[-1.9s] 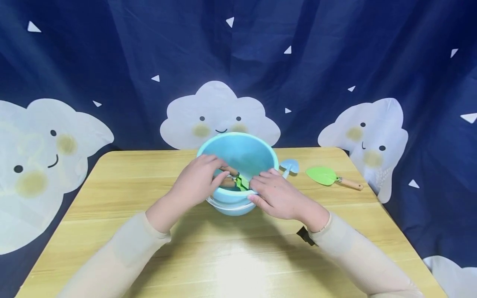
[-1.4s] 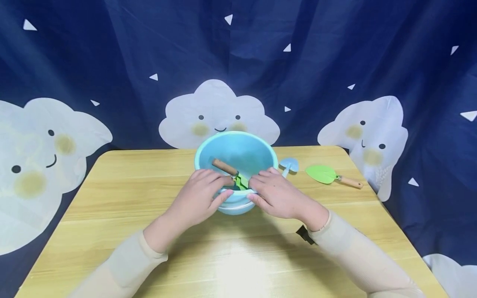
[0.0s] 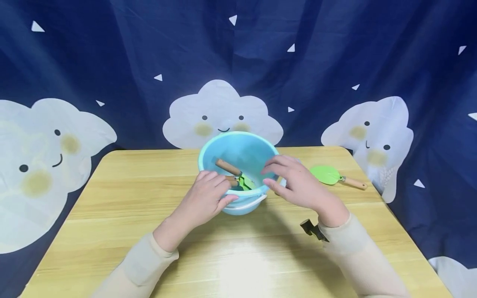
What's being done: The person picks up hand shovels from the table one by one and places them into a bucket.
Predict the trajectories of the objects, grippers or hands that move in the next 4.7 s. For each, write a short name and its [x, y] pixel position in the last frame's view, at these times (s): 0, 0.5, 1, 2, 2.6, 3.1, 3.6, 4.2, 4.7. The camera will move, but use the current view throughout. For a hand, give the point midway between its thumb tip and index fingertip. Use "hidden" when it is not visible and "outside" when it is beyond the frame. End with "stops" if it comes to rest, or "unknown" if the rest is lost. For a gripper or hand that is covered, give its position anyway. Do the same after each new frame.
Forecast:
right hand: [262, 180] [283, 166] [287, 173] [285, 180] [284, 181] [286, 184] [289, 183] [289, 187] [296, 181]

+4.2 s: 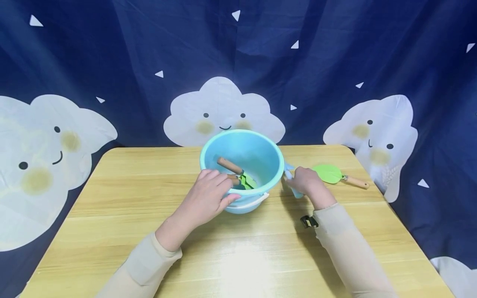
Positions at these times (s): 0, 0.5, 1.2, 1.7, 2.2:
light blue hand shovel: [289, 175] [292, 175] [295, 175] [297, 173] [305, 162]
right hand: [291, 186] [299, 181] [305, 178] [307, 171] [317, 163]

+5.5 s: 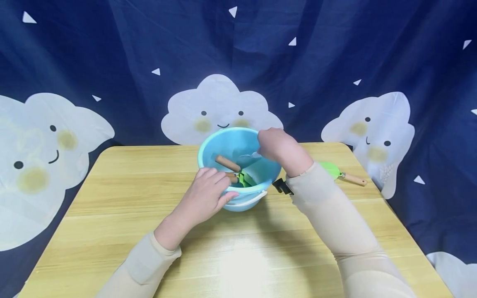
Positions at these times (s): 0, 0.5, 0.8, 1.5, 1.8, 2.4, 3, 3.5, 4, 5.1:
light blue hand shovel: [255, 156] [251, 160] [250, 162] [249, 165] [249, 165] [249, 166] stops
right hand: [259, 150] [254, 155] [252, 157] [249, 160] [250, 161] [251, 162] [251, 162] [251, 158] [255, 159] [287, 153]

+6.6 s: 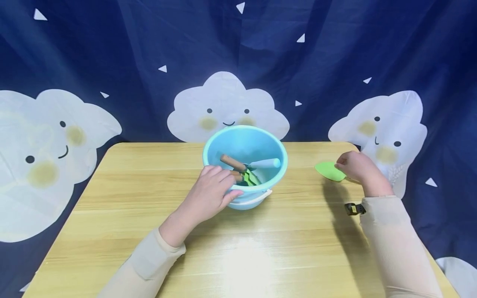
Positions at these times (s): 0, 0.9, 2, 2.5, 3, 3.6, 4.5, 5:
green hand shovel with wooden handle: [341, 174] [344, 174] hidden hidden hidden [336, 169] [326, 163] [320, 163]
right hand: [336, 165] [352, 172] unknown

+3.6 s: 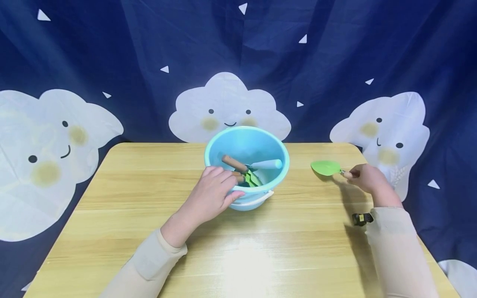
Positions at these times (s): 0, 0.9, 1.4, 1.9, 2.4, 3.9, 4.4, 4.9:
green hand shovel with wooden handle: [338, 171] [329, 164] [322, 164] [315, 167] [308, 170] [308, 163] [316, 146] [313, 129]
right hand: [348, 178] [337, 168] [330, 168] [322, 168] [315, 173] [318, 163] [330, 146] [327, 127]

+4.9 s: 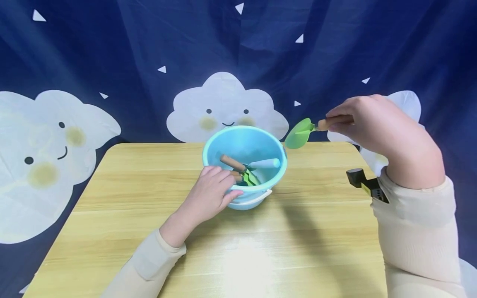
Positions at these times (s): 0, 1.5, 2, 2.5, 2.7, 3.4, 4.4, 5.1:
green hand shovel with wooden handle: [310, 128] [265, 139] [258, 145] [256, 147] [255, 147] [246, 158] [243, 164] [243, 164]
right hand: [324, 126] [272, 140] [265, 144] [261, 148] [261, 150] [252, 157] [245, 164] [246, 164]

